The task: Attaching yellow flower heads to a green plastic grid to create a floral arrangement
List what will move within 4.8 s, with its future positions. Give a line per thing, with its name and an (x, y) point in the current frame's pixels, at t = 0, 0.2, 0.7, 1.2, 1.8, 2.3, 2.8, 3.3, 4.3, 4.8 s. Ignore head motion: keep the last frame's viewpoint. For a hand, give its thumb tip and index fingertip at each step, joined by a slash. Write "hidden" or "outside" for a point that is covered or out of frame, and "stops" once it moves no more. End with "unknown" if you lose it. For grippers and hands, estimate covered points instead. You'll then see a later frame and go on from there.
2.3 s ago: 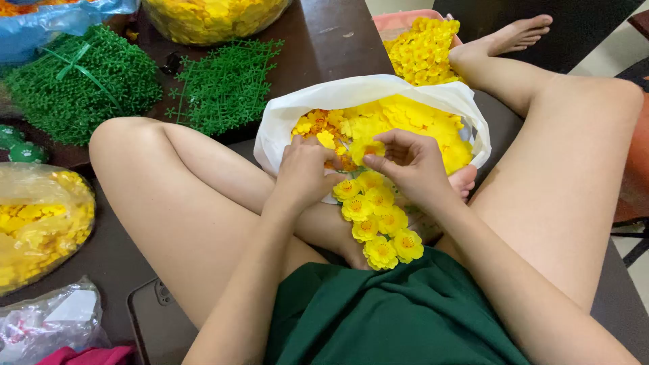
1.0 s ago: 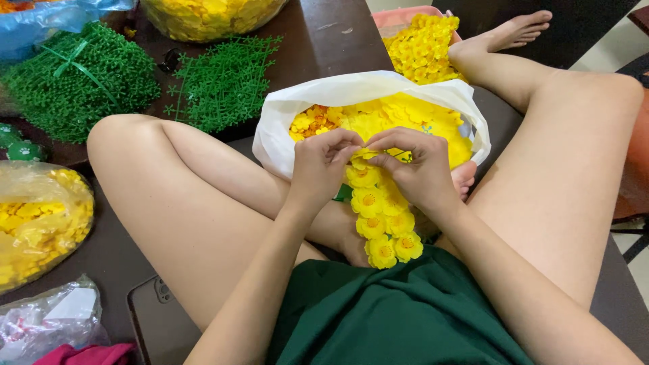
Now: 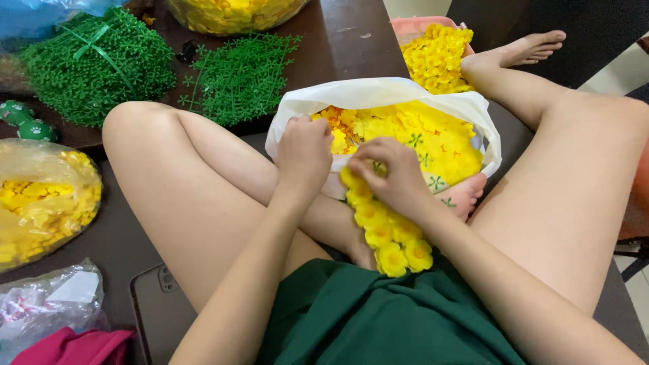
layered yellow flower head: hidden hidden hidden (365, 141) (342, 137) (339, 136) (341, 134) (370, 128) (430, 132) (415, 145)
left hand: (329, 136)/(323, 138) (340, 147)/(332, 139) (344, 131)/(338, 123) (350, 137)/(350, 132) (338, 137)/(341, 132) (336, 135)/(340, 129) (336, 135)/(342, 131) (348, 131)/(349, 109) (379, 132)/(385, 121) (376, 109)/(374, 104)
right hand: (350, 165)/(352, 163) (367, 155)/(356, 146) (368, 137)/(367, 118) (363, 148)/(366, 137) (344, 141)/(348, 132) (340, 137)/(344, 130) (343, 139)/(349, 129) (369, 131)/(371, 119) (430, 132)/(440, 121) (409, 147)/(416, 137)

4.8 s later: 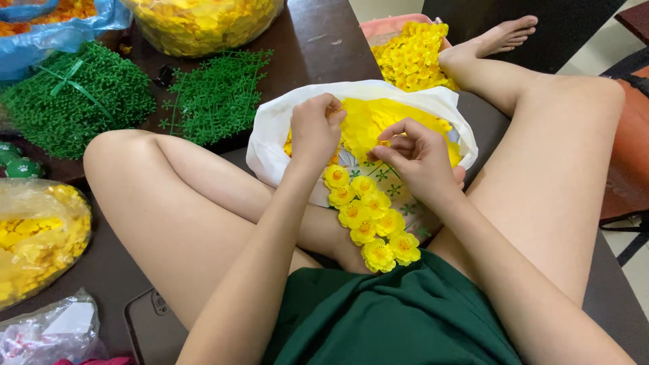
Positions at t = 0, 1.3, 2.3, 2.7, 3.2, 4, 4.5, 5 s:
layered yellow flower head: (378, 145) (362, 138) (361, 139) (396, 119) (390, 126) (370, 131) (371, 137) (377, 144)
left hand: (342, 113)/(340, 109) (354, 132)/(360, 123) (353, 138)/(355, 127) (355, 140)/(365, 119) (395, 141)/(381, 123) (362, 130)/(363, 127) (361, 131)/(369, 120) (355, 173)/(356, 169)
right hand: (373, 148)/(379, 137) (361, 143)/(368, 135) (363, 146)/(367, 132) (395, 119)/(404, 113) (393, 123)/(402, 115) (369, 141)/(379, 129) (360, 144)/(370, 127) (373, 151)/(380, 131)

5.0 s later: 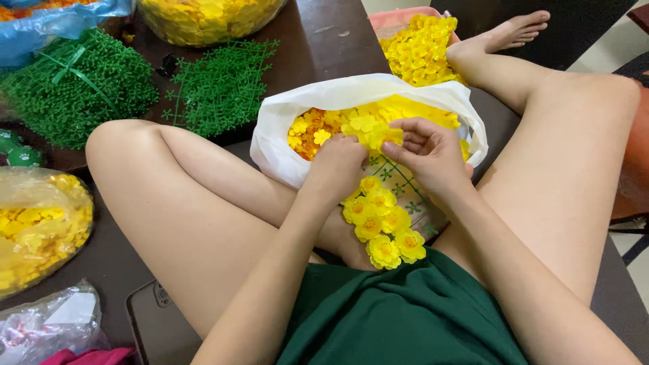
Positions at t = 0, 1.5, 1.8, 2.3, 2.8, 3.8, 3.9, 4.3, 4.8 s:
green plastic grid with yellow flowers: (385, 208) (347, 196) (318, 231) (217, 269) (188, 274) (206, 258) (202, 255) (203, 257) (166, 265)
layered yellow flower head: (387, 140) (335, 166) (307, 189) (262, 242) (232, 230) (247, 205) (247, 206) (261, 208) (278, 204)
left hand: (363, 169)/(364, 165) (301, 158)/(296, 151) (283, 217)/(278, 211) (160, 274)/(165, 269) (125, 285)/(129, 282) (157, 254)/(159, 252) (153, 252)/(154, 246) (150, 262)/(153, 258) (110, 268)/(115, 263)
right hand: (383, 147)/(390, 126) (339, 175)/(333, 160) (309, 198)/(301, 180) (262, 253)/(252, 240) (232, 239)/(223, 229) (240, 214)/(229, 201) (242, 215)/(231, 202) (256, 217)/(248, 207) (275, 210)/(268, 202)

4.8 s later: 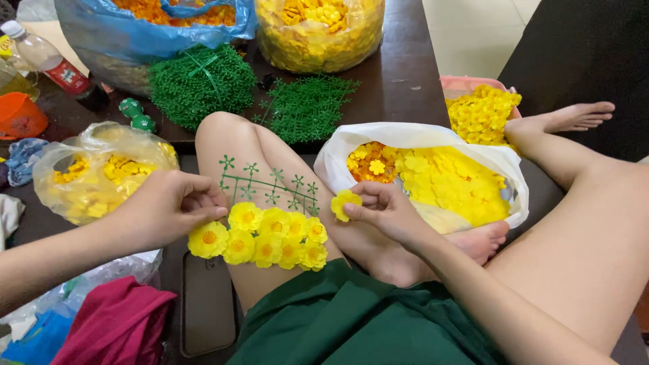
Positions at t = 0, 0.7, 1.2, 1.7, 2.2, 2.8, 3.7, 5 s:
green plastic grid with yellow flowers: (266, 221) (262, 195) (267, 200) (279, 199) (287, 202) (297, 203) (275, 220) (261, 208)
layered yellow flower head: (346, 205) (296, 193) (266, 197) (271, 195) (271, 197) (297, 194) (239, 220) (216, 198)
left hand: (222, 214)/(225, 212) (228, 180)/(231, 174) (237, 187)/(239, 179) (262, 192)/(265, 184) (267, 194)/(272, 187) (286, 195)/(289, 186) (225, 221)/(233, 215) (200, 198)/(212, 191)
right hand: (343, 209)/(338, 201) (294, 203)/(290, 188) (264, 207)/(263, 190) (272, 201)/(273, 188) (274, 207)/(275, 194) (295, 197)/(299, 189) (278, 208)/(281, 201) (291, 208)/(304, 172)

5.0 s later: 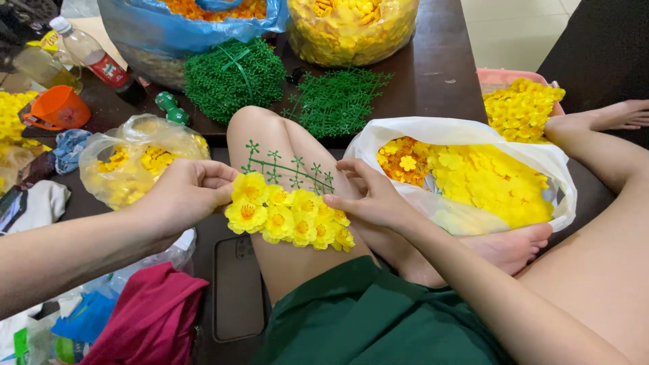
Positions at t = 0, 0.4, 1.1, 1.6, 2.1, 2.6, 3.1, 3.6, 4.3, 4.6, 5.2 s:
green plastic grid with yellow flowers: (292, 201) (284, 197) (288, 196) (291, 196) (292, 193) (306, 203) (343, 198) (399, 256) (407, 277) stops
layered yellow flower head: (249, 190) (241, 181) (245, 181) (247, 183) (256, 171) (258, 186) (295, 195) (341, 261) (356, 268) stops
left hand: (234, 189)/(245, 183) (225, 183)/(236, 176) (233, 183)/(242, 177) (230, 182)/(239, 179) (243, 170)/(253, 166) (270, 193)/(264, 190) (305, 167)/(298, 171) (329, 196)/(328, 228) (384, 165)/(393, 161) (406, 164)/(409, 155) (406, 145)/(403, 151)
right hand: (322, 202)/(336, 166) (323, 197)/(337, 164) (329, 195)/(338, 167) (330, 192)/(334, 170) (315, 208)/(327, 174) (336, 194)/(344, 175) (362, 180)/(359, 173) (383, 222)/(412, 219) (422, 172)/(419, 168) (420, 183)/(421, 179) (420, 173)/(427, 171)

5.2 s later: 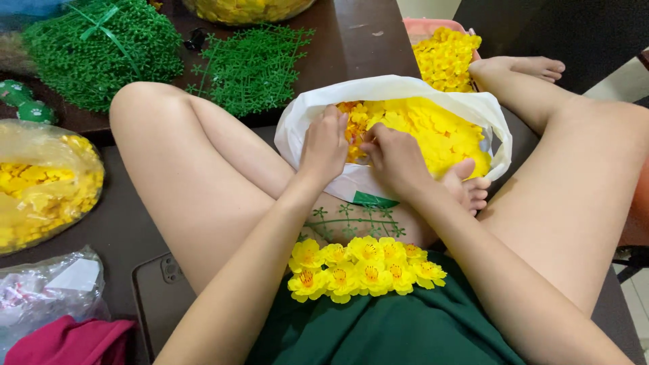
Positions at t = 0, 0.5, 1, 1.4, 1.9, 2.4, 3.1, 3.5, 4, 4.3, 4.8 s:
small yellow flower center with stamens: hidden hidden (371, 148) (363, 150) (369, 148) (381, 150) (391, 148) (394, 147) (408, 154) (437, 149) (418, 151)
small yellow petal piece: hidden hidden hidden (333, 121) (331, 124) (316, 126) (380, 136) (391, 144) (408, 154) (437, 149) (418, 151)
left hand: (342, 114)/(340, 122) (335, 109)/(339, 121) (342, 115)/(350, 114) (329, 119)/(333, 105) (338, 120)/(340, 114) (333, 114)/(332, 114) (376, 135)/(373, 129) (390, 141)/(391, 137) (404, 153)/(413, 149) (407, 129)/(394, 119) (401, 135)/(399, 127)
right hand: (363, 145)/(370, 141) (365, 153)/(361, 145) (376, 151)/(373, 147) (362, 155)/(362, 159) (369, 156)/(370, 159) (387, 152)/(382, 141) (393, 152)/(399, 141) (393, 152)/(401, 143) (409, 156)/(418, 151) (430, 151)/(439, 140) (412, 156)/(424, 144)

